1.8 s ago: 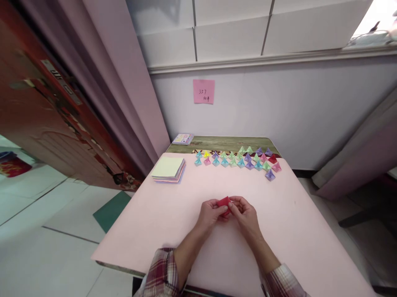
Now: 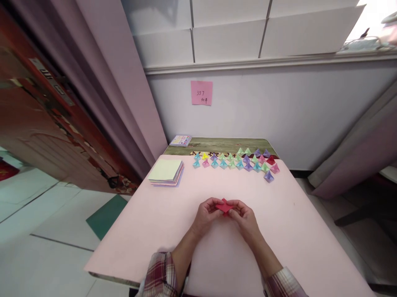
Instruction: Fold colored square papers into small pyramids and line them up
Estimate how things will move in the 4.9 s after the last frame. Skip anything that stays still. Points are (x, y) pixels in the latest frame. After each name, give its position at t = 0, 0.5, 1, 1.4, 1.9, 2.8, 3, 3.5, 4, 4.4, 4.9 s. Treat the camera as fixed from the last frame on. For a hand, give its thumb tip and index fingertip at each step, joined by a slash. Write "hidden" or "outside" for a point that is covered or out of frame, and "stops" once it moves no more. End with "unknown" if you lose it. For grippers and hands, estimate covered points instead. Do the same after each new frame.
red origami paper pyramid: (224, 207) (224, 211) (224, 210) (224, 211) (221, 218) (224, 210) (224, 212) (226, 209) (224, 214) (226, 207) (228, 206)
left hand: (225, 211)/(223, 204) (223, 207)/(223, 209) (223, 207)/(218, 205) (223, 206)/(219, 205) (224, 206)/(222, 208) (221, 202)/(219, 204) (222, 205)/(221, 205) (224, 204)/(222, 206) (227, 209)/(222, 210) (228, 210)/(226, 213) (226, 207)/(226, 212)
right hand: (228, 210)/(227, 204) (228, 207)/(227, 210) (228, 207)/(229, 204) (228, 207)/(227, 203) (225, 210)/(224, 212) (227, 211)/(225, 212) (228, 212)/(225, 213) (229, 209)/(230, 210) (230, 210)/(228, 213) (232, 207)/(231, 210) (231, 207)/(230, 210)

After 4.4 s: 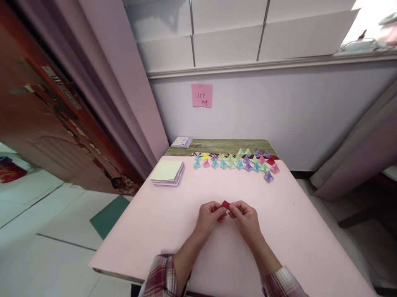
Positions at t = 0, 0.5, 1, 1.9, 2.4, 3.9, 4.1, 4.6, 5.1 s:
red origami paper pyramid: (225, 205) (227, 205) (232, 206) (226, 203) (227, 208) (224, 210) stops

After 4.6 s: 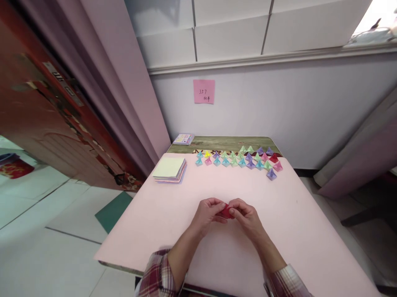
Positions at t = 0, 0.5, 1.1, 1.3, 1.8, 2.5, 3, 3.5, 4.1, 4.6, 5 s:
red origami paper pyramid: (226, 211) (226, 210) (225, 217) (229, 208) (228, 200) (221, 174) (219, 175) (219, 177) (221, 175) (220, 177) (219, 178)
left hand: (226, 203)/(226, 207) (227, 204)/(229, 207) (225, 217)/(225, 207) (231, 212)/(228, 211) (228, 198)/(225, 201) (221, 176)/(221, 171) (222, 178)/(221, 174) (222, 179)/(222, 176) (220, 176)/(221, 176) (219, 175)/(219, 177) (218, 176)/(216, 174)
right hand: (231, 209)/(229, 211) (230, 207)/(230, 204) (226, 213)/(227, 217) (232, 205)/(234, 210) (231, 197)/(232, 205) (223, 176)/(223, 182) (224, 175)/(223, 173) (223, 178)/(224, 177) stops

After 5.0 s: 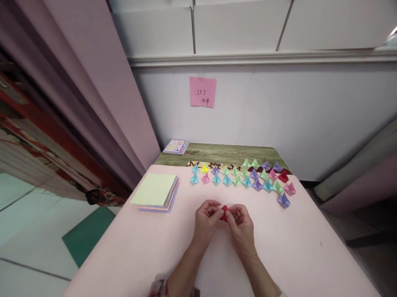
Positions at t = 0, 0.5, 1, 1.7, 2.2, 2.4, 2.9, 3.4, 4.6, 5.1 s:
red origami paper pyramid: (224, 214) (223, 224) (221, 213) (222, 217) (223, 213) (224, 212) (225, 209) (226, 220) (224, 215) (225, 215)
left hand: (224, 211)/(219, 206) (226, 214)/(225, 215) (220, 207)/(220, 209) (222, 213)/(220, 213) (224, 211)/(222, 213) (225, 212)/(221, 206) (225, 212)/(223, 219) (222, 215)/(218, 207) (216, 213)/(219, 216) (216, 213)/(222, 212)
right hand: (227, 213)/(230, 212) (227, 214)/(230, 205) (225, 215)/(223, 216) (226, 216)/(229, 219) (227, 213)/(225, 215) (228, 212)/(226, 215) (229, 211)/(227, 213) (240, 209)/(238, 206) (235, 214)/(234, 216) (235, 215)/(233, 214)

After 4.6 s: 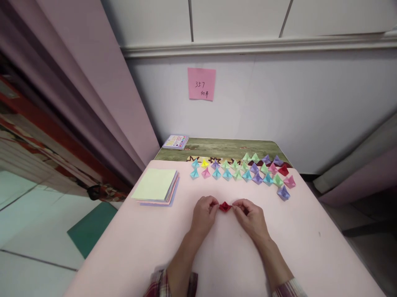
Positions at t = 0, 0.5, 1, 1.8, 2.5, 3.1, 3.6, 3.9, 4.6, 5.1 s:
left hand: (217, 205)/(219, 208) (217, 206)/(222, 205) (221, 210)/(227, 210) (221, 211)/(224, 211) (222, 210)/(226, 211) (222, 210)/(222, 213) (219, 211)/(224, 212) (222, 210)/(225, 214) (219, 211)/(224, 213) (220, 213)/(226, 216)
right hand: (235, 207)/(234, 208) (235, 207)/(233, 206) (231, 210)/(230, 210) (230, 211)/(228, 211) (230, 211)/(227, 211) (230, 211)/(227, 211) (228, 212)/(225, 211) (231, 210)/(227, 210) (235, 211)/(228, 211) (231, 214)/(228, 217)

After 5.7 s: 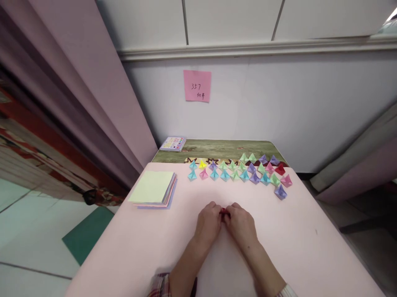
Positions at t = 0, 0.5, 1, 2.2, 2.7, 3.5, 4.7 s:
red origami paper pyramid: (224, 212) (224, 214) (224, 214) (239, 158) (237, 159) stops
left hand: (218, 214)/(225, 215) (219, 214)/(225, 218) (213, 202)/(217, 202) (210, 199)/(213, 203) (209, 200)/(212, 205) (209, 201)/(212, 202) (160, 203)/(158, 197)
right hand: (230, 214)/(225, 218) (229, 213)/(226, 218) (229, 215)/(226, 215) (245, 160)/(244, 162) unknown

